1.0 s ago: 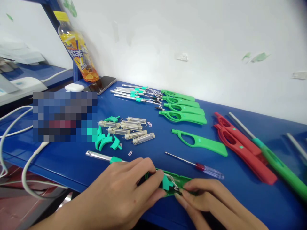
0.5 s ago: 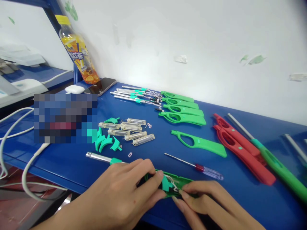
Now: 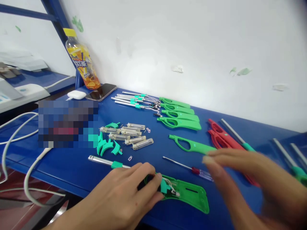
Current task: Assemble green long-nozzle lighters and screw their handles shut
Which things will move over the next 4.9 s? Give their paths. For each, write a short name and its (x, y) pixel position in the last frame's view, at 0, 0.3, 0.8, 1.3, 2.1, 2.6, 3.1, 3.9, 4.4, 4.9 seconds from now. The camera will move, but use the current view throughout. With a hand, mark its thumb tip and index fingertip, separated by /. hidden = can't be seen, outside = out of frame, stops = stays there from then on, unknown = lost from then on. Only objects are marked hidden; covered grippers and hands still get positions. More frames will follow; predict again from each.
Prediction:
clear plastic gas tank: (143, 144) (143, 144) (144, 146) (157, 157) (165, 151) (165, 154) (166, 151) (160, 159) (149, 163) (148, 165)
small pale valve lever clip: (130, 158) (130, 158) hidden hidden hidden hidden (146, 146) (146, 158) (137, 164) (136, 166)
left hand: (161, 190)/(165, 180) (143, 165)/(149, 157) (135, 149)/(137, 150) (142, 155)/(148, 148) (130, 150)/(131, 157) (136, 147)/(140, 148) (142, 147)/(147, 145) (148, 152)/(144, 154) (141, 158)/(119, 161) (138, 158)/(120, 162)

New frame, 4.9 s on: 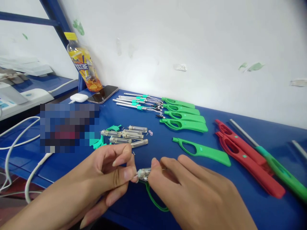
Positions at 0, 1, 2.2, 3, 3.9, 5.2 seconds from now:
open green lighter with metal nozzle and teal trigger: (154, 195) (166, 195) stops
clear plastic gas tank: (150, 173) (195, 190) (200, 196) (194, 194) (196, 198) (188, 177)
small pale valve lever clip: (137, 174) (191, 191) (201, 200) (194, 199) (197, 207) (175, 180)
left hand: (138, 166)/(121, 170) (163, 187)/(169, 193) (161, 187)/(169, 192) (160, 186)/(166, 193) (159, 186)/(163, 203) (157, 177)/(171, 176)

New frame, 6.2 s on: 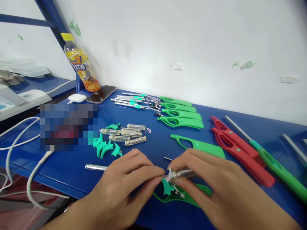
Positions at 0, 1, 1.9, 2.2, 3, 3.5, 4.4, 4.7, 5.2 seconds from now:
small pale valve lever clip: (169, 176) (166, 175) (167, 176) (166, 176) (165, 172) stops
left hand: (157, 174)/(170, 176) (155, 174)/(166, 177) (156, 176)/(168, 179) (157, 177)/(168, 178) (154, 170)/(162, 176) (154, 172)/(162, 177) (153, 169)/(161, 175) stops
right hand: (175, 172)/(173, 178) (175, 173)/(173, 183) (174, 172)/(174, 185) (175, 176)/(176, 189) (179, 173)/(170, 175) (177, 173)/(172, 176) (180, 171)/(166, 171) (180, 174)/(167, 176) (179, 176)/(166, 175)

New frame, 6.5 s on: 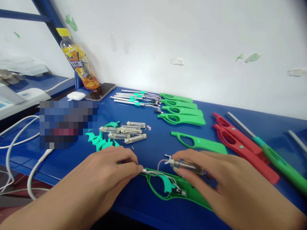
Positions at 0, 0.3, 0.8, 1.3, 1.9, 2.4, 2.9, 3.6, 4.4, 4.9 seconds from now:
open green lighter with metal nozzle and teal trigger: (163, 183) (163, 183) (165, 185) (166, 187) (169, 189) (170, 191) (166, 188) (162, 182) stops
clear plastic gas tank: (187, 166) (187, 166) (187, 166) (185, 172) (185, 172) (186, 173) (188, 171) (192, 169) (197, 180) (195, 181)
small pale valve lever clip: (168, 161) (168, 161) (168, 160) (168, 167) (170, 167) (170, 169) (172, 165) (173, 164) (179, 180) (178, 182)
left hand: (131, 167)/(147, 177) (130, 168)/(150, 177) (129, 171)/(150, 177) (128, 170)/(150, 176) (126, 172)/(153, 178) (131, 178)/(152, 183) (133, 176)/(147, 181) (143, 180)/(156, 175) (145, 174)/(155, 178) (144, 176)/(155, 180)
right hand: (180, 166)/(172, 158) (180, 165)/(172, 157) (180, 166)/(173, 157) (179, 173)/(171, 167) (180, 176)/(176, 177) (181, 177)/(173, 175) (182, 173)/(174, 163) (184, 169)/(176, 164) (191, 181)/(185, 180) (193, 181)/(183, 181)

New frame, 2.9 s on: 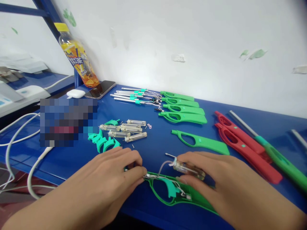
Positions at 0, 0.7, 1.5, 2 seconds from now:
open green lighter with metal nozzle and teal trigger: (166, 187) (162, 181) stops
clear plastic gas tank: (189, 170) (193, 168) (198, 179) (196, 180)
small pale valve lever clip: (172, 164) (174, 163) (180, 179) (178, 180)
left hand: (133, 175)/(147, 180) (144, 178)/(157, 173) (145, 173)/(156, 176) (144, 174)/(155, 179)
right hand: (183, 172)/(174, 162) (185, 168)/(176, 163) (192, 180)/(186, 179) (194, 180)/(184, 180)

